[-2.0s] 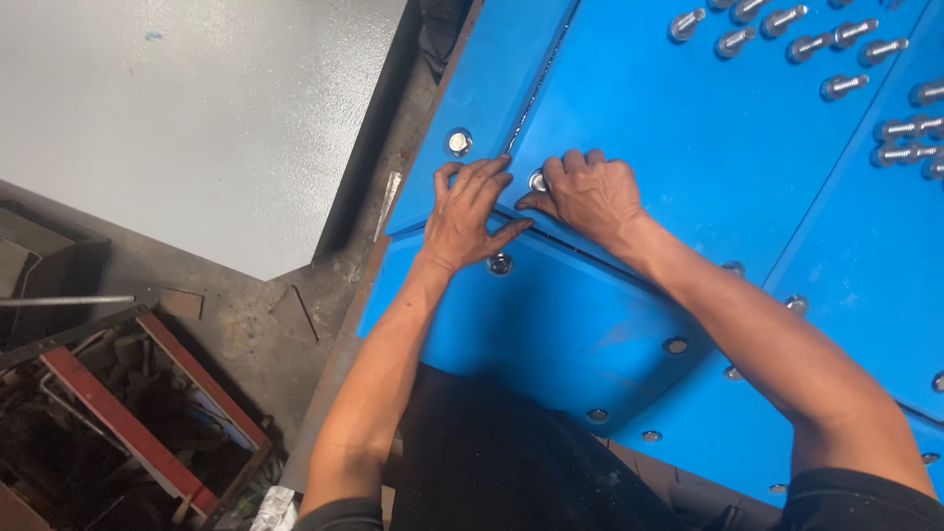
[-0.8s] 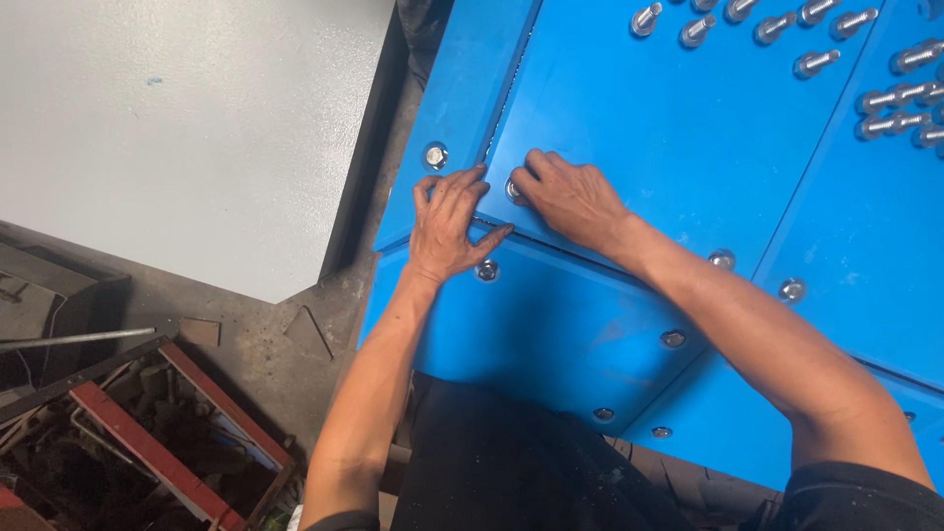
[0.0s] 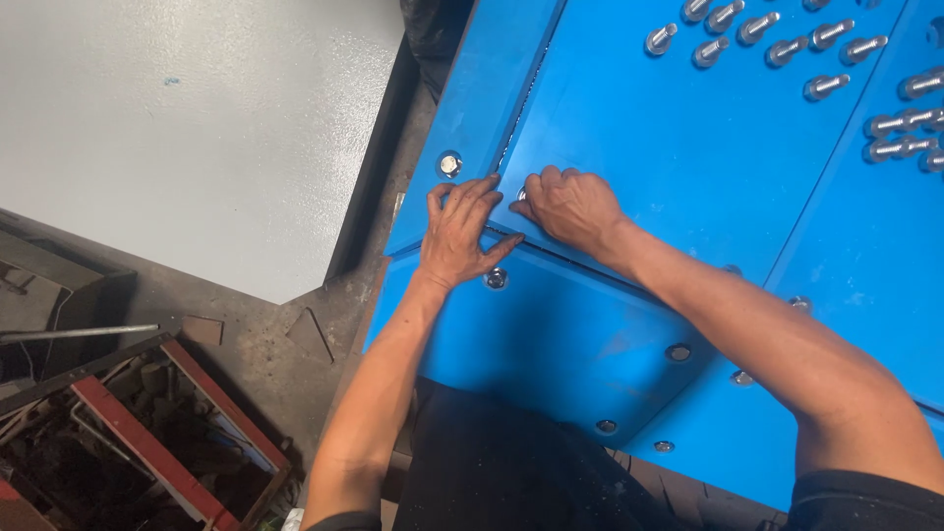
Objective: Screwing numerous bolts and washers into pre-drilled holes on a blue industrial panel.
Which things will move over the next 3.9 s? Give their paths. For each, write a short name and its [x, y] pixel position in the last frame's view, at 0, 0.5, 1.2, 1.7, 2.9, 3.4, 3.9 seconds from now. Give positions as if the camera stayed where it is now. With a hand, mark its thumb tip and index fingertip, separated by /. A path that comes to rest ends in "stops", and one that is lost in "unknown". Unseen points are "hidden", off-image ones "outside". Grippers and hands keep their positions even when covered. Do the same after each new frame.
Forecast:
steel hex bolt with washer: [522, 196] hidden hidden hidden [529, 176] stops
right hand: [519, 209]/[548, 197] [514, 201]/[544, 193] [521, 205]/[525, 191] [506, 199]/[507, 194] [625, 494]/[632, 479] [658, 447]/[664, 432] [699, 358]/[725, 333]

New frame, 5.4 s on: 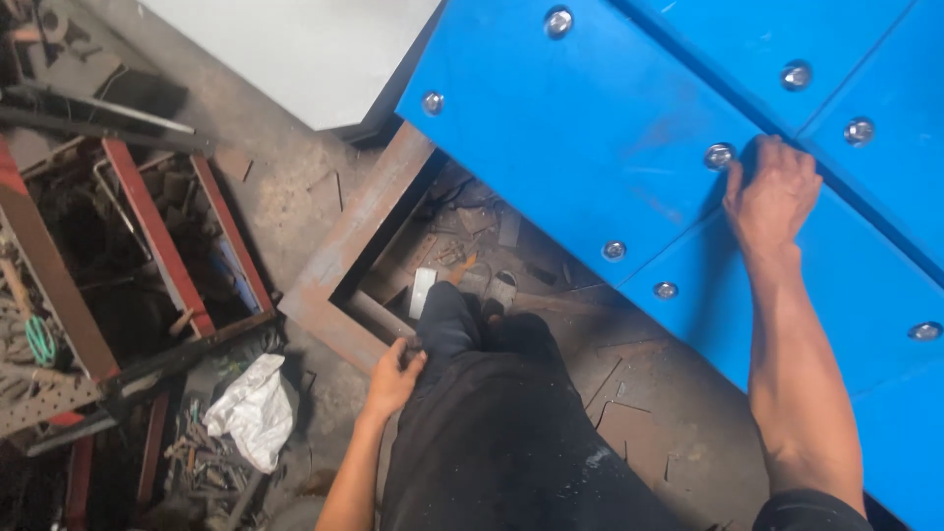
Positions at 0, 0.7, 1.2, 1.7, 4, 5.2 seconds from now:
left hand: [424, 355]/[413, 342] [327, 355]/[320, 340] [177, 357]/[164, 343] unknown
right hand: [735, 171]/[757, 148] [748, 174]/[761, 159] [702, 180]/[740, 147] [637, 122]/[727, 14] [637, 114]/[724, 23] [805, 133]/[895, 90]

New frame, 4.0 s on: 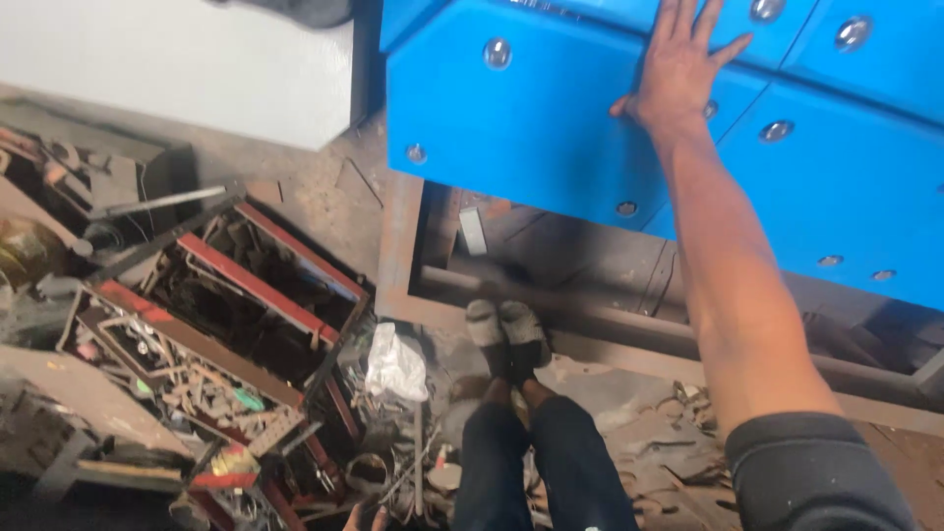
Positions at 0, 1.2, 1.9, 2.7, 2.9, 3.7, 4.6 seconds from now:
left hand: [384, 487]/[377, 474] [580, 20]/[466, 60] [557, 40]/[460, 69] outside/[470, 43] [574, 18]/[489, 35] outside/[489, 86] outside/[490, 51]
right hand: [615, 104]/outside [799, 68]/outside [873, 86]/[897, 64] [882, 52]/outside [869, 62]/outside [905, 22]/outside outside

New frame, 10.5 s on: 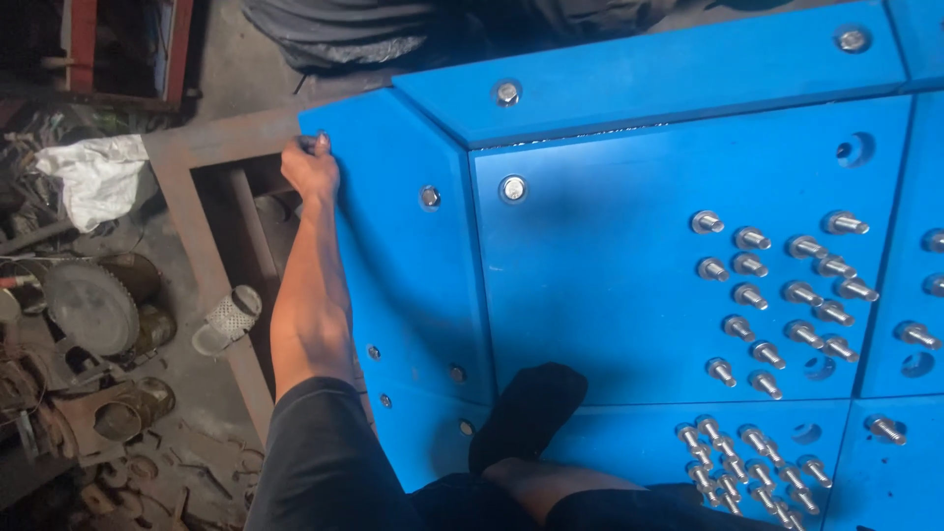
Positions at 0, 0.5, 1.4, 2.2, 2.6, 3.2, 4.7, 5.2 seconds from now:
steel hex bolt with washer: [706, 223] [706, 223] [692, 216] [802, 390] [853, 319] [940, 425] [839, 343] [849, 252]
left hand: [324, 138]/[316, 148] [330, 137]/[311, 139] [761, 268]/[766, 253] [879, 358]/[912, 329] [817, 169]/[852, 112] [866, 140]/[875, 87] [829, 136]/[850, 82] [834, 128]/[849, 85]

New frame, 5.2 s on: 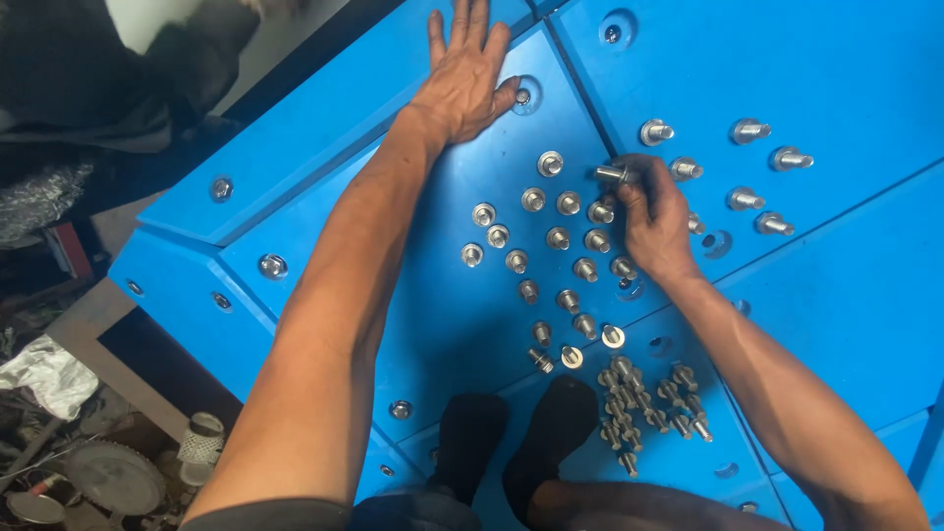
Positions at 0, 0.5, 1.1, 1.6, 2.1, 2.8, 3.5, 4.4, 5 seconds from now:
steel hex bolt with washer: [615, 174] [607, 169] [604, 164] [678, 293] [659, 301] [634, 285] [631, 286] [627, 276] hidden
right hand: [624, 181]/[619, 165] [617, 178]/[612, 158] [614, 176]/[611, 159] [685, 299]/[679, 279] [658, 315]/[669, 293] [635, 300]/[641, 285] [629, 300]/[639, 282] [615, 285]/[644, 286] [619, 289]/[641, 285]

